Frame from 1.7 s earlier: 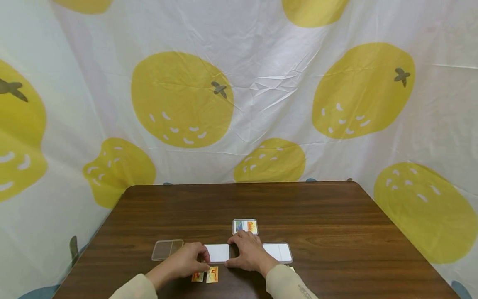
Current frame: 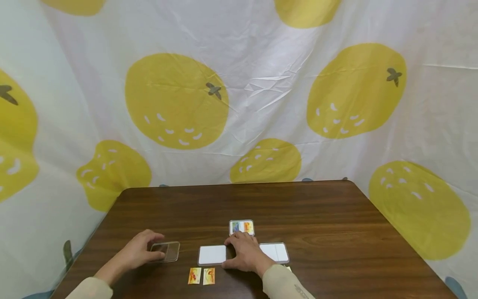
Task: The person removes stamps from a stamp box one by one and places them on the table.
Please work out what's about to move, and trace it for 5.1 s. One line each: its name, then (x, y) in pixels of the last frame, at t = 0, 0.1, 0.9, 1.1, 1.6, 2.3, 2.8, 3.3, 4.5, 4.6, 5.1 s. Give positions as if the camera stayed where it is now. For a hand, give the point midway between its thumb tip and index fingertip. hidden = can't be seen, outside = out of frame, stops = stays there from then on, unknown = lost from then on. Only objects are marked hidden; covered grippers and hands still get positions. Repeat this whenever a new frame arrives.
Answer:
clear plastic lid: (164, 252) (164, 252) (164, 252) (164, 252) (166, 251) (176, 244) (187, 241) (202, 241) (211, 248) (211, 249) (212, 253)
left hand: (173, 241) (171, 243) (169, 247) (169, 247) (171, 247) (180, 240) (191, 238) (203, 238) (211, 244) stops
right hand: (226, 249) (227, 249) (226, 249) (227, 249) (227, 249) (227, 248) (227, 241) (227, 236) (225, 243) (225, 244) (226, 248)

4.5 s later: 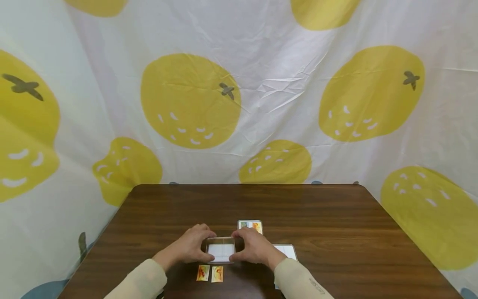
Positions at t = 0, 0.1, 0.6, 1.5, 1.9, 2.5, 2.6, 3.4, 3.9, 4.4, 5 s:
left hand: (220, 242) (220, 243) (220, 246) (221, 247) (221, 247) (221, 249) (221, 248) (221, 248) (222, 246) (224, 241) (231, 231)
right hand: (234, 242) (234, 243) (234, 247) (233, 248) (233, 248) (233, 248) (233, 248) (233, 247) (233, 244) (237, 239) (250, 226)

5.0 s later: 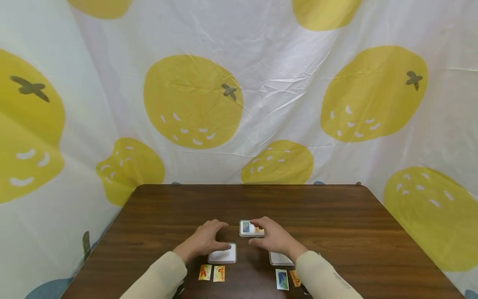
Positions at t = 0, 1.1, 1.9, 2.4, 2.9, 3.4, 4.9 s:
left hand: (233, 231) (241, 222) (248, 222) stops
right hand: (252, 226) (267, 221) (262, 224) stops

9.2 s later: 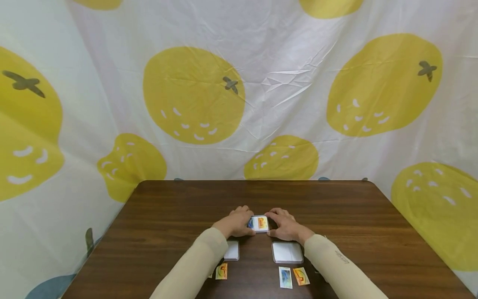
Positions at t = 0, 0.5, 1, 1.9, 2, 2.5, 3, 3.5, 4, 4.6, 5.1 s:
clear plastic lid: (256, 223) (256, 224) (256, 224) (255, 224) (255, 224) (253, 224) (251, 222) (246, 219) (236, 215) (217, 216) (201, 220)
left hand: (256, 221) (256, 221) (253, 220) (252, 220) (252, 220) (252, 219) (249, 218) (243, 216) (235, 212) (216, 213) (202, 216)

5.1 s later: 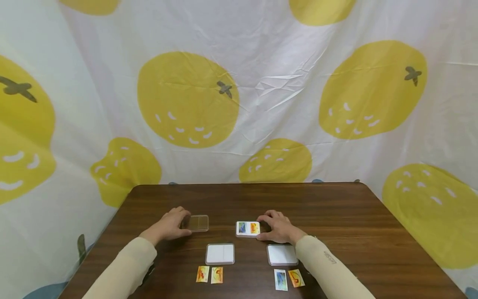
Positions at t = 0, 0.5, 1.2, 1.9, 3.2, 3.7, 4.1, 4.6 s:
clear plastic lid: (196, 223) (190, 226) (187, 230) stops
left hand: (197, 220) (191, 222) (194, 218) (211, 213) (234, 214) (238, 216) (240, 217) (241, 218)

